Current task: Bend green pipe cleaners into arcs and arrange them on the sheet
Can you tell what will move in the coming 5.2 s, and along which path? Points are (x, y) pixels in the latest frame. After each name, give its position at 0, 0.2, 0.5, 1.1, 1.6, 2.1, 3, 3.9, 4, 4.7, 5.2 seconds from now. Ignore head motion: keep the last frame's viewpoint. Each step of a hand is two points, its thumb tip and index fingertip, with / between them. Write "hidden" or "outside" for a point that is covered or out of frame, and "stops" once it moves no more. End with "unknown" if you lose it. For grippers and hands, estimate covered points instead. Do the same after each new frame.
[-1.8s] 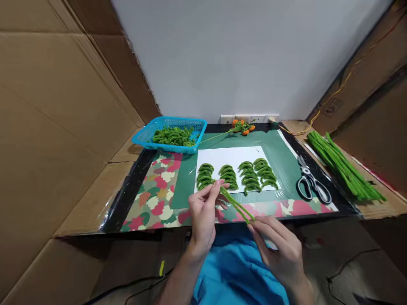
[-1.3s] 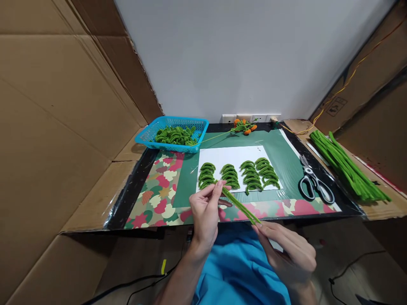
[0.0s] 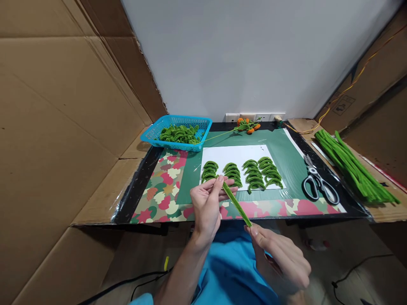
green pipe cleaner: (237, 204) (235, 203) (240, 204) (231, 208) (246, 210) (284, 224) (272, 222) (287, 212) (289, 213) stops
left hand: (226, 174)/(228, 180) (224, 175)/(226, 180) (222, 175)/(224, 178) (219, 178)/(220, 182) (227, 181)/(230, 183) (238, 194)/(250, 191) (274, 217)/(280, 224) (267, 215)/(273, 217) (268, 216)/(274, 218) (267, 217)/(272, 224) (270, 221)/(274, 225)
right hand: (256, 235)/(248, 233) (256, 234)/(246, 231) (253, 228)/(258, 214) (245, 233)/(246, 238) (266, 232)/(266, 236) (311, 212)/(309, 221) (287, 199)/(285, 202) (271, 216)/(274, 207) (272, 216)/(276, 209) (271, 215)/(278, 208) (283, 212)/(285, 206)

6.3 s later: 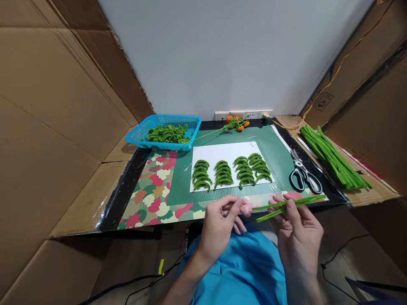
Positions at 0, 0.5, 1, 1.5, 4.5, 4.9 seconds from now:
green pipe cleaner: (288, 205) (283, 206) (269, 216) (255, 221) (219, 211) (205, 204)
black and white scissors: (301, 172) (301, 172) (301, 172) (301, 172) hidden (237, 233)
left hand: (244, 199)/(247, 205) (193, 173)/(215, 158) (236, 198)/(239, 206) (255, 206)/(252, 214) (224, 190)/(218, 185) (210, 181)/(205, 177)
right hand: (289, 200)/(285, 196) (282, 200)/(279, 194) (266, 213)/(261, 204) (272, 206)/(261, 205) unknown

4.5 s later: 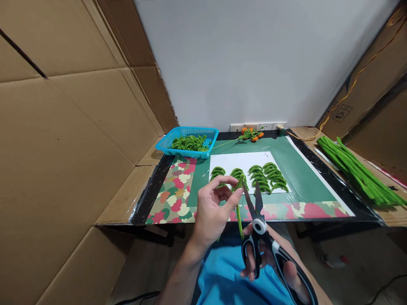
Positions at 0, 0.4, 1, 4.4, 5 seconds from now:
green pipe cleaner: (238, 208) (226, 200) (226, 195) (254, 208) (248, 212)
left hand: (243, 189)/(238, 184) (230, 180)/(226, 177) (225, 178)/(220, 175) (255, 206)/(256, 203) (251, 202)/(251, 209)

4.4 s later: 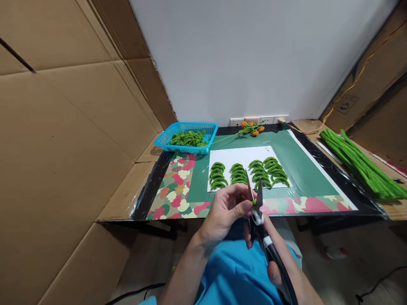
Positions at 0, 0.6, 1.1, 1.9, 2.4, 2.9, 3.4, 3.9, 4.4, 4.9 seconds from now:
green pipe cleaner: (252, 203) (246, 208) (248, 204) (249, 203) (251, 202) (253, 200) (255, 199) (242, 189) (239, 193) (232, 190)
black and white scissors: hidden (256, 225) (257, 223) (256, 220) (256, 222) (256, 222) (262, 217) (300, 197) (321, 186) (319, 183)
left hand: (253, 202)/(254, 199) (249, 198)/(250, 204) (250, 195)/(251, 202) (251, 195)/(252, 203) (249, 195)/(250, 204) (249, 197)/(252, 203) (255, 199)/(253, 193) (243, 184)/(241, 185) (239, 188)/(239, 187) (233, 188)/(232, 186)

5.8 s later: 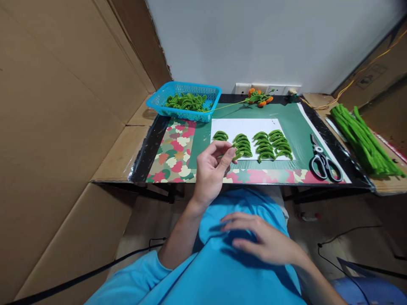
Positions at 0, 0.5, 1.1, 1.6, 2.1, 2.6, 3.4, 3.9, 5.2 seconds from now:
green pipe cleaner: (234, 155) (225, 154) (235, 148) (267, 179) (269, 181) (265, 178) (248, 168) (251, 170) (259, 169)
left hand: (238, 149)/(232, 148) (230, 141)/(223, 142) (240, 143)/(233, 144) (268, 169)/(266, 170) (280, 182)/(276, 182) (278, 178)/(277, 183) (247, 169)/(249, 169) (248, 170)/(252, 170) (256, 172)/(255, 172)

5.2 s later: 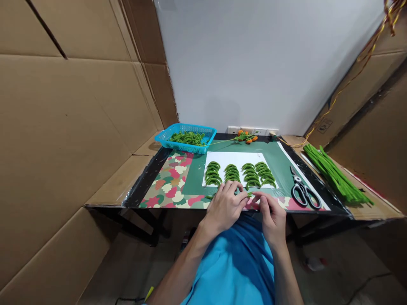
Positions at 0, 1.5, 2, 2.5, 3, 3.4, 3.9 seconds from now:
green pipe cleaner: (249, 196) (251, 198) (258, 213) (263, 210) (259, 220) (261, 216) (262, 217)
left hand: (247, 198)/(246, 199) (252, 203)/(253, 200) (257, 216)/(259, 214) (254, 210)/(257, 210) (265, 223)/(266, 221) (263, 220)/(263, 224) (265, 221)/(263, 225)
right hand: (261, 198)/(253, 194) (322, 242)/(316, 232) (263, 218)/(260, 215) (275, 214)/(273, 213) (269, 217)/(266, 221) (266, 219)/(263, 227) (266, 220)/(265, 230)

